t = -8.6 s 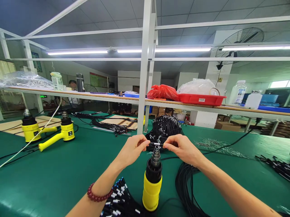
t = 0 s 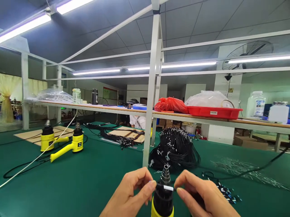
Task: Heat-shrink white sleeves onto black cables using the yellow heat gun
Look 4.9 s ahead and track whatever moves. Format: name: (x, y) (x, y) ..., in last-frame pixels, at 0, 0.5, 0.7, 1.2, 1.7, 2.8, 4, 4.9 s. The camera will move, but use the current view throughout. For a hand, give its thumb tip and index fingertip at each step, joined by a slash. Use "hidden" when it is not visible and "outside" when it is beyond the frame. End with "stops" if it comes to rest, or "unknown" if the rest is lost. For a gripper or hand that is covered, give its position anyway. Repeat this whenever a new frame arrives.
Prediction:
black cable with white sleeve: (168, 188) (167, 168) (166, 164) (166, 163) (165, 160) (165, 160) (165, 160) (168, 178)
left hand: (158, 179)/(151, 194) (158, 158)/(153, 176) (160, 158)/(156, 167) (160, 154)/(158, 161) (162, 156)/(158, 161) (159, 151)/(158, 160) (161, 158)/(160, 160) (160, 169)/(157, 177)

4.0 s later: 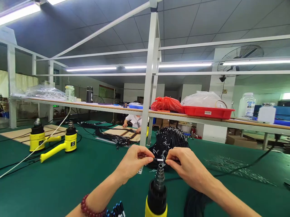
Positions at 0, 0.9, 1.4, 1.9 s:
black cable with white sleeve: (160, 160) (161, 178) (161, 164) (182, 148)
left hand: (155, 158)/(155, 160) (154, 170)/(151, 177) (155, 164)/(157, 163) (143, 152)/(144, 146)
right hand: (168, 160)/(171, 167) (173, 179)/(174, 192) (172, 164)/(173, 171) (189, 152)/(190, 157)

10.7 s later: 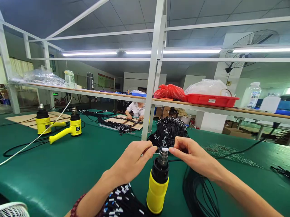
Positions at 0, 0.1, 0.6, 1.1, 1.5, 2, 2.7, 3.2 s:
black cable with white sleeve: (165, 149) (164, 148) (167, 143) (166, 142) stops
left hand: (156, 146)/(149, 159) (155, 142)/(151, 158) (159, 137)/(154, 152) (160, 138)/(156, 149) (161, 138)/(158, 145) (159, 135)/(156, 148) (160, 136)/(155, 149) (159, 133)/(155, 150)
right hand: (168, 147)/(179, 154) (167, 146)/(178, 152) (170, 141)/(180, 147) (170, 141)/(178, 146) (171, 142)/(178, 146) (172, 141)/(174, 148) stops

